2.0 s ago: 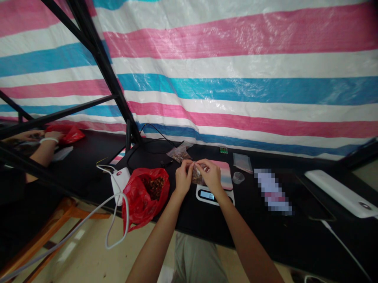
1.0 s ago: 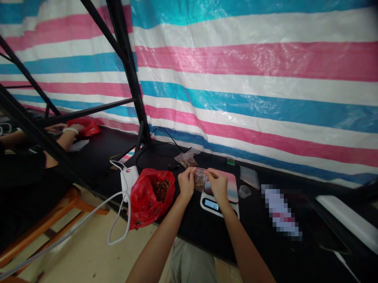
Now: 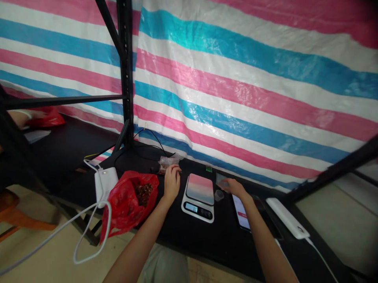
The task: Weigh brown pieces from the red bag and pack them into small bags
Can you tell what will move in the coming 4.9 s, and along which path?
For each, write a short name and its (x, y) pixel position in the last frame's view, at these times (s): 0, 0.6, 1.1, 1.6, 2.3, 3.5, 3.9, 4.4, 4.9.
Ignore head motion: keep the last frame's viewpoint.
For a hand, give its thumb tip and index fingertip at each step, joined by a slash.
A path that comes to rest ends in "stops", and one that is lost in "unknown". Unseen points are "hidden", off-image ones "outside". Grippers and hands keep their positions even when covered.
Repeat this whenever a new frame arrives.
small clear zip bag: (223, 182) (215, 166) (194, 169) (197, 176) (189, 181) (190, 177) (191, 181) (193, 187) (193, 186)
left hand: (178, 173)/(182, 171) (187, 178)/(189, 177) (191, 182)/(194, 180) (196, 184)/(200, 181) (193, 183)/(191, 186) (191, 185)/(189, 189) (192, 188)/(195, 184) (195, 194)/(200, 181) (198, 196)/(198, 181)
right hand: (224, 187)/(222, 181) (220, 174)/(218, 171) (196, 187)/(191, 181) (199, 187)/(196, 180) (196, 186)/(190, 182) (195, 186)/(194, 184) (200, 182)/(196, 181) (196, 190)/(194, 189) (198, 188)/(194, 178)

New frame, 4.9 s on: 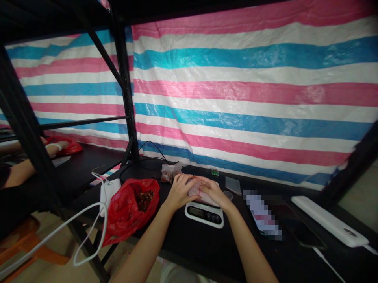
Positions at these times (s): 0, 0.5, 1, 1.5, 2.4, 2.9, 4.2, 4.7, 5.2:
small clear zip bag: (195, 187) (193, 186) (193, 187) (200, 186) (206, 193) stops
small clear plastic cup: (229, 195) (229, 195) (229, 195) (229, 197) (230, 201) (213, 197) (153, 193) (154, 192) (150, 191)
red plastic bag of brown pieces: (132, 207) (132, 207) (132, 207) (132, 207) (132, 207) (138, 202) (142, 195) (144, 192) (140, 194)
left hand: (200, 197)/(198, 180) (199, 194)/(196, 176) (198, 191)/(196, 178) (203, 190)/(201, 178) (135, 222)/(141, 214) (118, 218)/(106, 214) (134, 189)/(138, 185) (139, 185)/(141, 181) (133, 187)/(135, 184)
right hand: (198, 186)/(194, 178) (194, 186)/(192, 186) (196, 184)/(195, 184) (219, 180)/(216, 177) (227, 202)/(231, 191) (205, 196)/(212, 183) (154, 197)/(153, 192) (153, 197)/(152, 190) (150, 197)/(151, 188)

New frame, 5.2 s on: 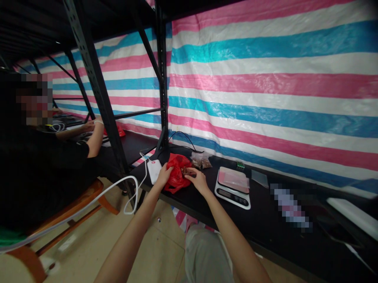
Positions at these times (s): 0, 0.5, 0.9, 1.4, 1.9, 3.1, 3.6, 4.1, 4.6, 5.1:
small clear zip bag: (234, 180) (234, 180) (240, 179) (232, 164) (233, 168) (232, 176) stops
small clear plastic cup: (185, 171) (239, 164) (250, 166) (253, 165) (249, 167) (248, 165) (207, 176) (184, 176) (188, 175) (189, 171)
left hand: (173, 167)/(173, 164) (204, 171)/(206, 161) (248, 190)/(250, 176) (240, 169)/(239, 161) (241, 172)/(240, 164) (231, 170)/(231, 161) (180, 166)/(186, 163) (181, 153)/(183, 154) (181, 171)/(186, 154) (182, 159)/(179, 165)
right hand: (186, 176)/(186, 169) (240, 167)/(244, 160) (252, 168)/(253, 162) (254, 167)/(257, 162) (247, 168)/(252, 162) (249, 168)/(254, 166) (209, 175)/(208, 172) (183, 179)/(184, 171) (190, 180)/(191, 172) (193, 171)/(191, 172)

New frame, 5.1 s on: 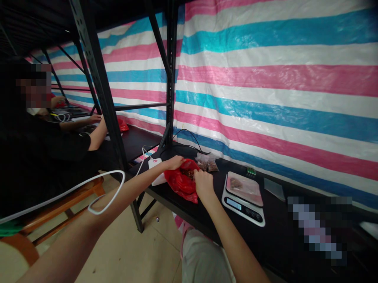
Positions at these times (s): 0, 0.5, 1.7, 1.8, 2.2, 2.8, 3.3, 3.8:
small clear zip bag: (244, 189) (244, 189) (251, 187) (252, 187) (251, 186) (246, 177) stops
small clear plastic cup: (194, 175) (193, 174) (259, 172) (258, 173) (262, 171) (259, 171) (261, 172) (258, 172)
left hand: (186, 160)/(183, 166) (190, 156)/(190, 160) (255, 202)/(254, 178) (257, 201)/(257, 180) (257, 196)/(255, 176) (255, 178)/(250, 167) (254, 177)/(250, 168) (255, 179)/(250, 170)
right hand: (198, 174)/(195, 175) (195, 179)/(194, 173) (259, 174)/(264, 167) (260, 176)/(264, 170) (264, 174)/(265, 167) (264, 174)/(265, 168) (262, 175)/(265, 170) (262, 175)/(261, 166)

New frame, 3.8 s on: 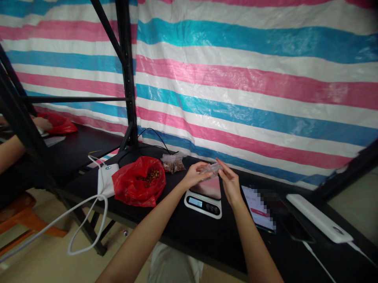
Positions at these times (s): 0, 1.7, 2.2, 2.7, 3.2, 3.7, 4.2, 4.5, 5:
small clear zip bag: (206, 171) (201, 186) (201, 186) (201, 186) (201, 186) (201, 182) (209, 182) (202, 174) (204, 178)
small clear plastic cup: (216, 167) (150, 179) (152, 180) (152, 182) (148, 178) (213, 161) (219, 165) (223, 165) (218, 164)
left hand: (213, 174)/(210, 166) (145, 160)/(144, 165) unknown
right hand: (219, 170)/(218, 161) (153, 185)/(153, 181) (153, 183)/(154, 178) (152, 186)/(151, 180) (149, 181)/(152, 173) (214, 164)/(214, 156) (223, 166)/(224, 160) (228, 165)/(227, 161) (222, 167)/(224, 159)

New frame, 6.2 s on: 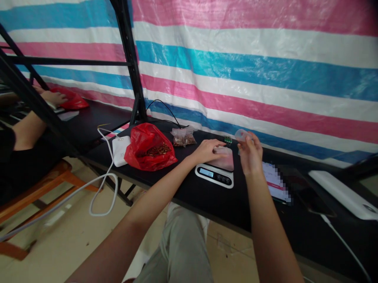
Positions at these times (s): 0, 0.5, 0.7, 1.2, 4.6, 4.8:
small clear plastic cup: (241, 136) (244, 139) (245, 140) (246, 142) (168, 147) (167, 148)
red plastic bag of brown pieces: (149, 147) (149, 147) (149, 147) (149, 147) hidden (158, 151)
left hand: (226, 155)/(227, 145) (211, 138)/(214, 138) (212, 139)/(215, 140) (211, 140)/(215, 141) unknown
right hand: (247, 137)/(249, 133) (253, 137)/(249, 133) (252, 136)/(248, 136) (252, 137)/(252, 136) (168, 153)/(165, 145) (167, 154)/(164, 145)

